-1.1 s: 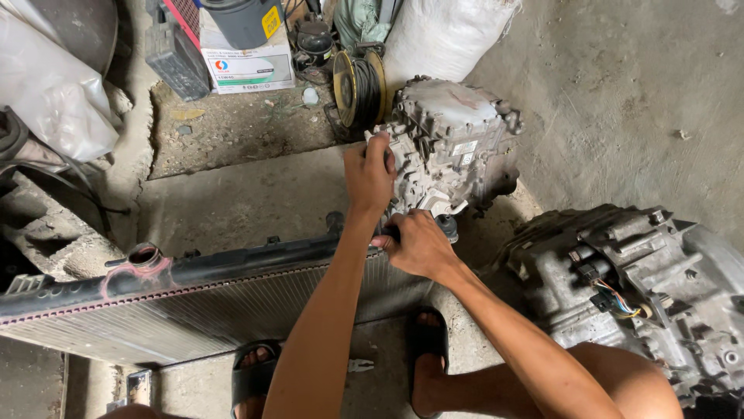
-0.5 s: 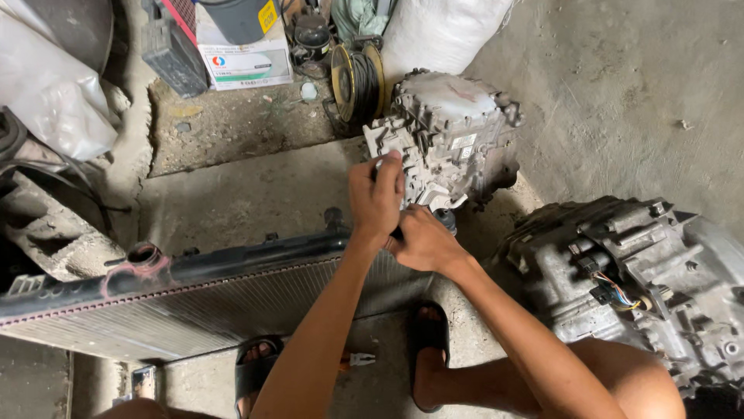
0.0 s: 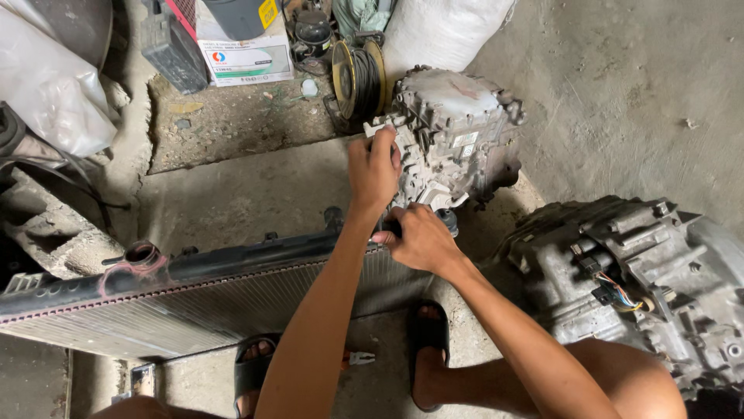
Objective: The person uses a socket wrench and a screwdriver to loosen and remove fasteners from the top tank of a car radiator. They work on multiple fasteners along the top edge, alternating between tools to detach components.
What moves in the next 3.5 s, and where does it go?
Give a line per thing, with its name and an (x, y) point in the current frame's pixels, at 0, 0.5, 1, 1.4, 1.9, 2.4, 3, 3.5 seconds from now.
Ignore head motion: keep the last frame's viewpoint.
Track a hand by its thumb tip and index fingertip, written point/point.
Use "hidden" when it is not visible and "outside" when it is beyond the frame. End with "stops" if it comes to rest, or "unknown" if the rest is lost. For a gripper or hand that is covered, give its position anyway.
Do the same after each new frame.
left hand: (388, 128)/(394, 162) (379, 118)/(385, 154) (387, 133)/(393, 174) (378, 139)/(385, 178) (384, 138)/(390, 176) (368, 122)/(374, 154) (381, 137)/(386, 174) (365, 129)/(371, 165)

